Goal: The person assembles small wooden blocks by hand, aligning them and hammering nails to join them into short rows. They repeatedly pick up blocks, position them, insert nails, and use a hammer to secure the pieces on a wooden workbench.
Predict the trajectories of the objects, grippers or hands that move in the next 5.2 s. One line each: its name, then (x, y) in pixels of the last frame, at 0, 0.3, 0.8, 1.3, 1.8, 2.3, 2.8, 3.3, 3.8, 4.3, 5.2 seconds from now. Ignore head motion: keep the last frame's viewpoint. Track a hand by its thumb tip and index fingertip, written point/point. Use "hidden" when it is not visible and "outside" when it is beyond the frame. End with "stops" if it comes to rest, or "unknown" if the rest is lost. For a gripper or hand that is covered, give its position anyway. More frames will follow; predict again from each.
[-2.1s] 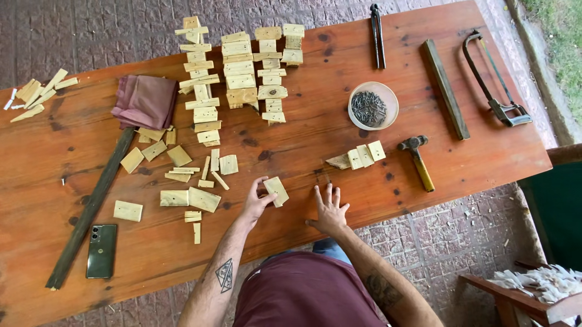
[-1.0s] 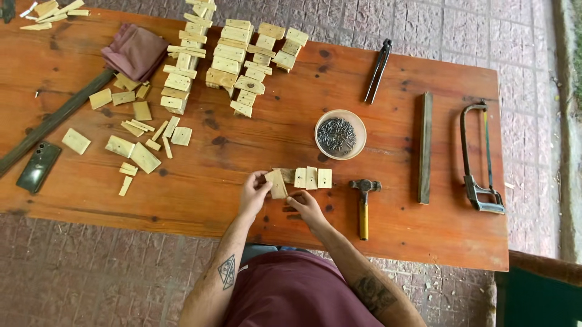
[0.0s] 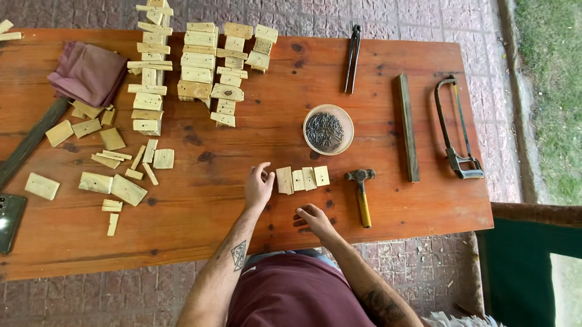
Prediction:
small metal nail: hidden hidden hidden hidden hidden hidden (303, 152) (292, 179) (283, 183) stops
left hand: (272, 174)/(269, 164) (286, 187)/(279, 166) (286, 189)/(279, 167) (284, 190)/(278, 169) (285, 190)/(278, 167) (285, 190)/(279, 167) (285, 190)/(278, 167) (281, 189)/(277, 168) (285, 194)/(280, 177) (286, 193)/(281, 177) (287, 186)/(284, 184)
right hand: (297, 208)/(296, 211) (294, 208)/(293, 211) (324, 180)/(332, 173) (327, 155)/(332, 152) (316, 132)/(317, 128) (317, 136)/(318, 135) (302, 156)/(302, 151) (293, 182)/(292, 178) (289, 181)/(288, 181) (288, 183)/(287, 182) (323, 172)/(323, 167)

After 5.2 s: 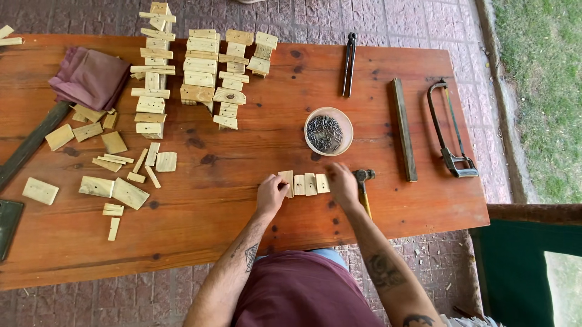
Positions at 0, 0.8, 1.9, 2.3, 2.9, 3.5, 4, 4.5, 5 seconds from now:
hammer with yellow handle: (365, 193) (364, 193) (308, 196) (312, 196) (302, 194) (306, 188) (310, 199) (335, 190) (301, 189)
left hand: (289, 186)/(287, 185) (290, 188)/(290, 183) (287, 185)/(286, 183) (289, 189)/(284, 178) (291, 193)/(284, 167) stops
right hand: (325, 172)/(324, 167) (358, 202)/(369, 199) (306, 199)/(312, 205) (308, 198)/(312, 202) (301, 198)/(309, 204) (304, 194)/(311, 198) (311, 204)/(312, 212) (333, 194)/(326, 206) (301, 192)/(307, 200)

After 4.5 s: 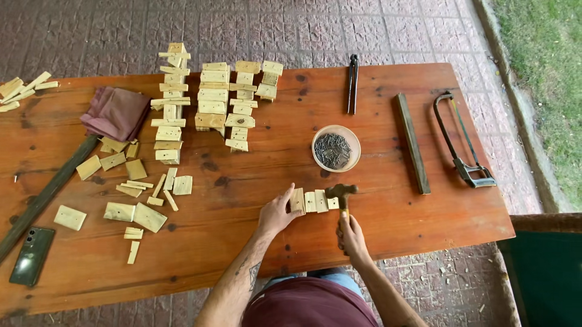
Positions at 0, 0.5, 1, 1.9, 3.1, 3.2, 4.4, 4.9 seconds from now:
hammer with yellow handle: (345, 208) (311, 208) (311, 210) (315, 209) (316, 208) (316, 209) (365, 215) (384, 222)
right hand: (343, 212)/(338, 224) (312, 211)/(318, 219) (310, 211)/(313, 226) (314, 213)/(323, 223) (316, 212)/(325, 221) (316, 214)/(325, 222) (360, 221)/(368, 221) (379, 231)/(389, 226)

